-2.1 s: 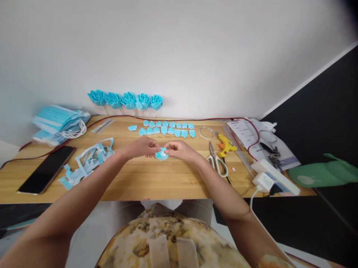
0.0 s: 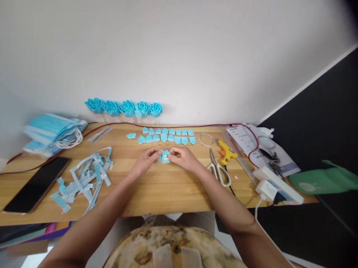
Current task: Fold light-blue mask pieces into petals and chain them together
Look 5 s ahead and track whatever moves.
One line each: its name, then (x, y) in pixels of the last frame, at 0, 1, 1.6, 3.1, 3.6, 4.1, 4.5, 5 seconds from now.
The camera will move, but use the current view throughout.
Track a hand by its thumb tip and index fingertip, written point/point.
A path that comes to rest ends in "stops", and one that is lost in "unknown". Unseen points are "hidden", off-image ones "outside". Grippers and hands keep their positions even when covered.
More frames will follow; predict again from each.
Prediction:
light-blue mask petal piece: (164, 156) (162, 153) (164, 155) (162, 151) (161, 148) (161, 149) (163, 149) (165, 151)
left hand: (163, 152)/(161, 156) (163, 154)/(161, 158) (162, 155)/(160, 158) (157, 148)/(157, 148) (163, 154)/(164, 155) stops
right hand: (168, 156)/(171, 159) (165, 156)/(166, 154) (170, 151)/(166, 148) (168, 153)/(167, 154) (168, 154)/(166, 155) stops

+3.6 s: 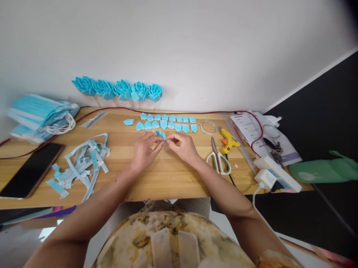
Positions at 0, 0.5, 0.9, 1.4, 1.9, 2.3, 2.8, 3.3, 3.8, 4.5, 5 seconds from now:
left hand: (163, 141)/(164, 142) (163, 141)/(162, 143) (163, 141)/(163, 141) (162, 141)/(163, 142) (161, 142)/(163, 143) (161, 142)/(163, 144) (161, 142)/(162, 145) (160, 142)/(162, 145) (163, 141)/(164, 142) (160, 141)/(162, 145) (157, 136)/(158, 129)

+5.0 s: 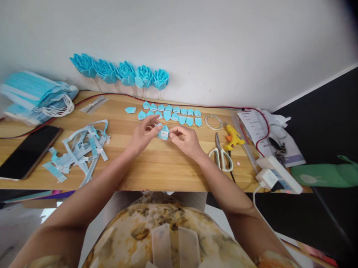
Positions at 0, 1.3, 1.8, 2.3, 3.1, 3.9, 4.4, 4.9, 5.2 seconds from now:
left hand: (161, 126)/(161, 119) (158, 125)/(156, 126) (165, 132)/(167, 132) (164, 133)/(165, 137) (163, 133)/(163, 137) (165, 132)/(161, 135) (163, 128)/(161, 134) (163, 130)/(161, 133) (165, 133)/(163, 134)

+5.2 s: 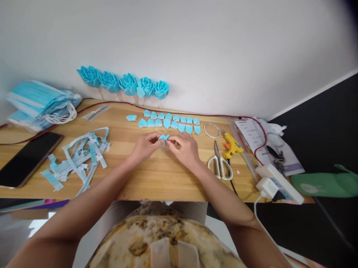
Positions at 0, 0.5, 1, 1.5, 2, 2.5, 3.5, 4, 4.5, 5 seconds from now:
light-blue mask petal piece: (164, 139) (164, 139) (164, 139) (165, 139) (162, 141) (162, 142) (168, 134) (169, 134) (169, 135) (168, 137)

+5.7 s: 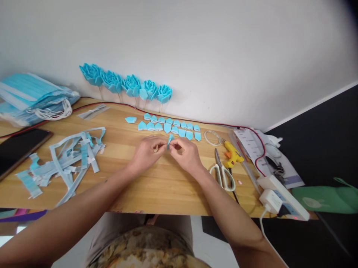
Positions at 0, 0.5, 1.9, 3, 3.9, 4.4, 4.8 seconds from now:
left hand: (165, 146)/(167, 150) (163, 137)/(162, 133) (161, 135)/(160, 137) (165, 145)/(166, 147) stops

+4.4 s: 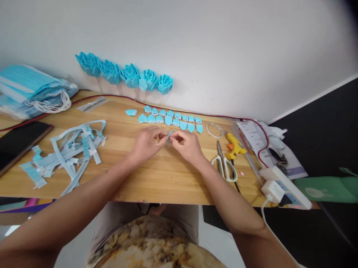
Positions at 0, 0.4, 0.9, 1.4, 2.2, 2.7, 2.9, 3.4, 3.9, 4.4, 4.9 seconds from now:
light-blue mask petal piece: (169, 136) (168, 136) (167, 134) (174, 126) (169, 129) (168, 129) (170, 129) (165, 126) (166, 128) (171, 125) (170, 125)
left hand: (165, 136)/(167, 140) (165, 136)/(166, 140) (163, 134)/(164, 137) (116, 102)/(117, 105) (72, 126)/(80, 128) (146, 126)/(148, 125) (166, 130)/(166, 132) (165, 133)/(160, 139) (167, 135)/(160, 141) (162, 128)/(159, 131) (167, 137)/(168, 134)
right hand: (172, 139)/(169, 140) (171, 139)/(169, 140) (173, 138)/(171, 139) (181, 129)/(180, 132) (176, 132)/(176, 134) (176, 133)/(175, 136) (177, 132)/(176, 135) (178, 130)/(174, 133) (174, 135)/(173, 139) (177, 132)/(176, 136) (174, 136)/(173, 139)

